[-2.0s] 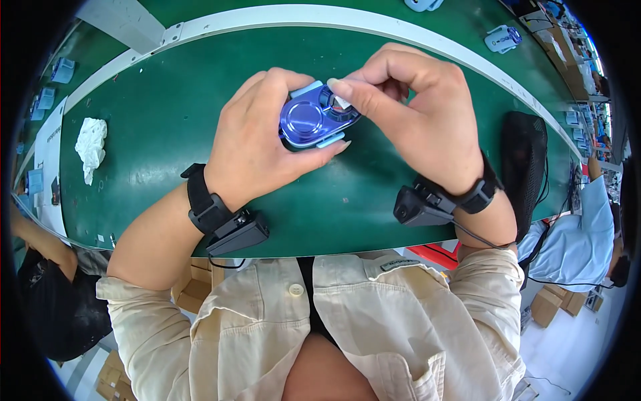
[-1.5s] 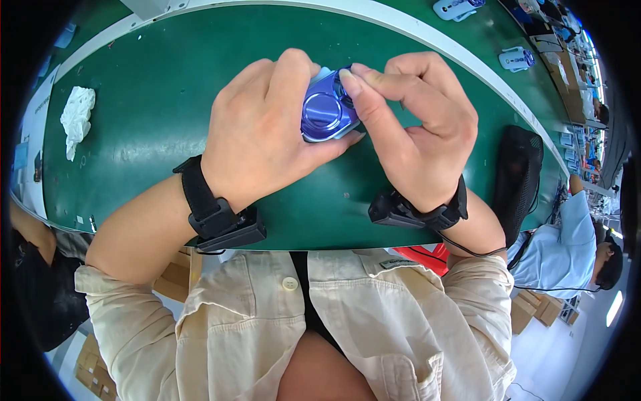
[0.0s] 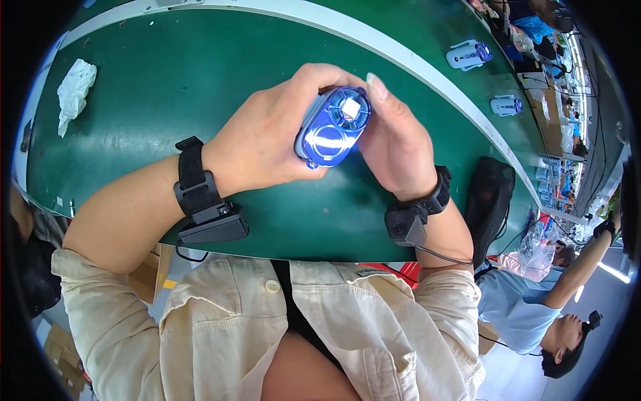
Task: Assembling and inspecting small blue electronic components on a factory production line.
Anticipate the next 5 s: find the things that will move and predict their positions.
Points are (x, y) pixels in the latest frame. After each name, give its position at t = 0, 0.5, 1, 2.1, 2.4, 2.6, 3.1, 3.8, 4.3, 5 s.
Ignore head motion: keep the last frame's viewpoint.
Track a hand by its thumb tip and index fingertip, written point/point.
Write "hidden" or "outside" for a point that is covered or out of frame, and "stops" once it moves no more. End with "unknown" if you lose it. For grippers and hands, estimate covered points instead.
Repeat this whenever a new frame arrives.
light-blue gadget with purple cap: (334, 126) (333, 134) (327, 112) (465, 44) stops
left hand: (328, 151)/(350, 82) (327, 156)/(353, 82) (319, 136)/(331, 60) (256, 36)/(246, 1) (256, 36)/(263, 19) (254, 34)/(259, 18) unknown
right hand: (371, 83)/(323, 75) (348, 98)/(322, 79) (344, 92)/(318, 51) (258, 56)/(247, 33) (248, 70)/(245, 42) (241, 66)/(244, 40) (235, 69)/(238, 44) (257, 64)/(251, 45) (279, 56)/(268, 44) (277, 54)/(268, 45)

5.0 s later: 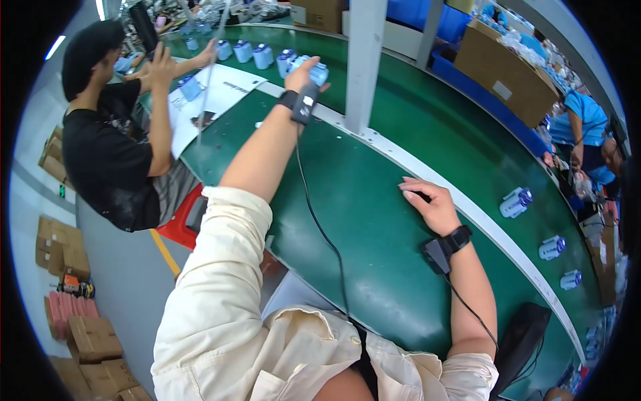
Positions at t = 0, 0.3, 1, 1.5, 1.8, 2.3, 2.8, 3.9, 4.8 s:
light-blue gadget with purple cap: (311, 71) (382, 126) (421, 228) (417, 231) (413, 233) (416, 234) (418, 251) (415, 255) (409, 248)
left hand: (320, 59)/(316, 62) (396, 129)/(371, 99) (407, 252)/(428, 208) (410, 257)/(424, 216) (410, 255)/(419, 218) (411, 251)/(418, 213) (405, 265)/(429, 220) (398, 271)/(425, 229) (393, 272)/(418, 228)
right hand: (406, 196)/(402, 188) (424, 182)/(425, 163) (425, 255)/(429, 212) (432, 236)/(435, 227) (433, 229)/(436, 231) (432, 224)/(438, 218) (443, 218)/(432, 211) (427, 250)/(425, 233) (404, 229)/(399, 213)

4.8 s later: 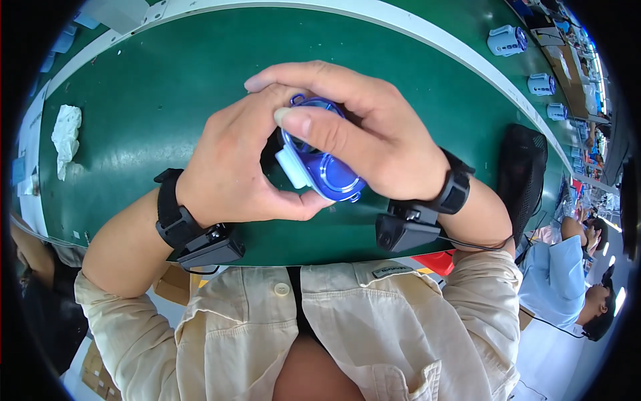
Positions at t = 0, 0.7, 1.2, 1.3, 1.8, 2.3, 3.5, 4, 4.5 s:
light-blue gadget with purple cap: (319, 150) (324, 157) (319, 153) (320, 154) (322, 135) outside (465, 3) stops
light-blue gadget with purple cap: hidden hidden hidden hidden hidden hidden (209, 35) (251, 74) (270, 100)
left hand: (315, 187)/(320, 96) (317, 183)/(340, 101) (316, 183)/(329, 97) (313, 185)/(324, 99) (328, 170)/(328, 74) unknown
right hand: (286, 130)/(260, 92) (320, 145)/(295, 69) (307, 128)/(280, 77) (311, 108)/(272, 77) (311, 96)/(283, 59) outside (243, 88)/outside (385, 14)/outside (318, 83)/(303, 60)

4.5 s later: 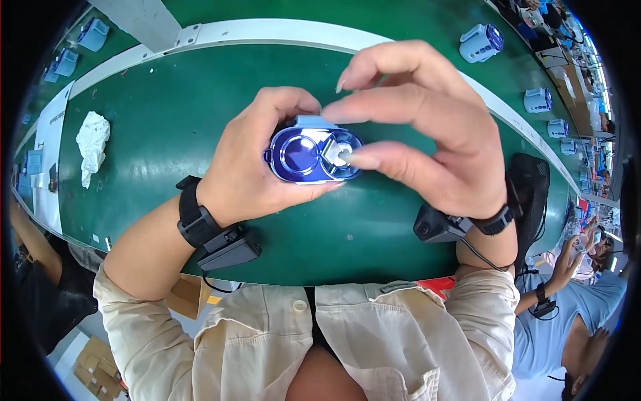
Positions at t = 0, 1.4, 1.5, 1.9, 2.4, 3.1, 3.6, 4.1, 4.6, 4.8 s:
light-blue gadget with purple cap: (312, 152) (310, 145) (311, 151) (319, 170) (308, 155) (313, 148) (305, 143) (320, 177) (309, 166) (307, 167)
left hand: (330, 184)/(308, 103) (327, 199)/(307, 96) (320, 198)/(314, 102) (330, 195)/(324, 115) (324, 184)/(304, 102) (314, 166)/(302, 105) (310, 165)/(292, 94) (341, 205)/(324, 120) (334, 194)/(307, 108) (333, 193)/(309, 112)
right hand: (360, 144)/(348, 122) (340, 100)/(321, 82) (338, 101)/(304, 84) (322, 116)/(277, 92) (339, 129)/(324, 100) (344, 147)/(326, 117) (322, 180)/(307, 147) (325, 145)/(284, 98) (310, 122)/(268, 97) (310, 134)/(263, 102)

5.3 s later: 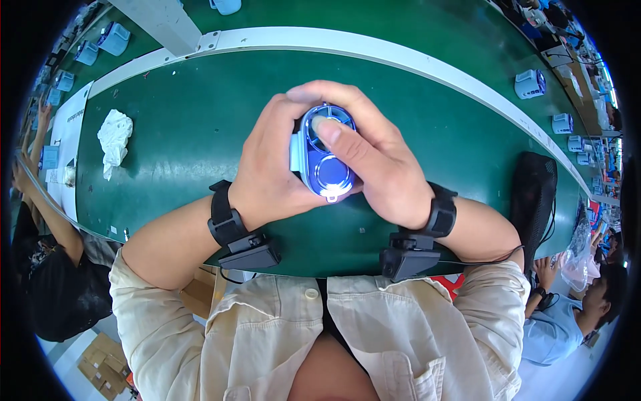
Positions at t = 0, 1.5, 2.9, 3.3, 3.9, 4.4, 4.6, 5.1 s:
light-blue gadget with purple cap: (325, 151) (426, 5) (516, 66) stops
light-blue gadget with purple cap: (225, 5) (225, 5) (317, 138) (313, 145) (302, 143) (303, 140) (301, 144) (306, 121)
left hand: (349, 177)/(325, 107) (356, 180)/(309, 67) (332, 153)/(318, 79) (335, 153)/(319, 85) (327, 142)/(310, 81) (323, 132)/(303, 70) (322, 130)/(293, 72) (330, 148)/(307, 91)
right hand: (329, 126)/(296, 94) outside (353, 164)/(355, 123) (357, 126)/(360, 117) (354, 127)/(349, 106) (361, 116)/(353, 92) (354, 123)/(349, 98) (350, 109)/(353, 77)

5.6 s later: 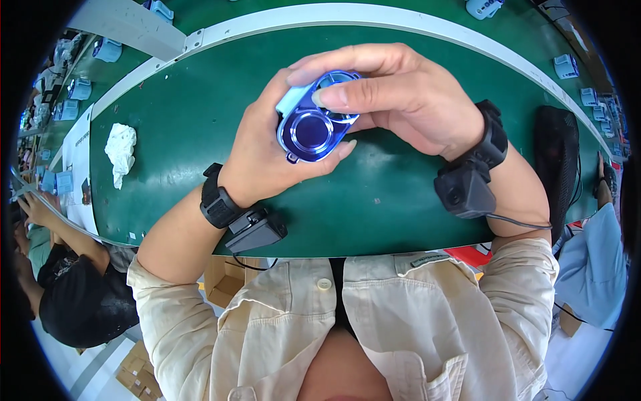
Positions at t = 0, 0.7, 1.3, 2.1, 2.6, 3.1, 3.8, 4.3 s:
light-blue gadget with purple cap: (316, 116) (319, 112) outside outside stops
light-blue gadget with purple cap: outside outside outside (287, 63) (329, 143) (300, 108) (287, 89) (302, 112)
left hand: (344, 151)/(320, 72) (345, 155)/(316, 67) (342, 114)/(247, 34) (314, 89)/(240, 33) (350, 186)/(352, 106) (329, 132)/(282, 74) (318, 117)/(268, 65) (329, 138)/(283, 73)
right hand: (325, 86)/(288, 77) (328, 71)/(284, 77) outside (314, 74)/(250, 37) (374, 132)/(346, 101) (328, 82)/(334, 77) (327, 93)/(316, 63) (305, 91)/(273, 76)

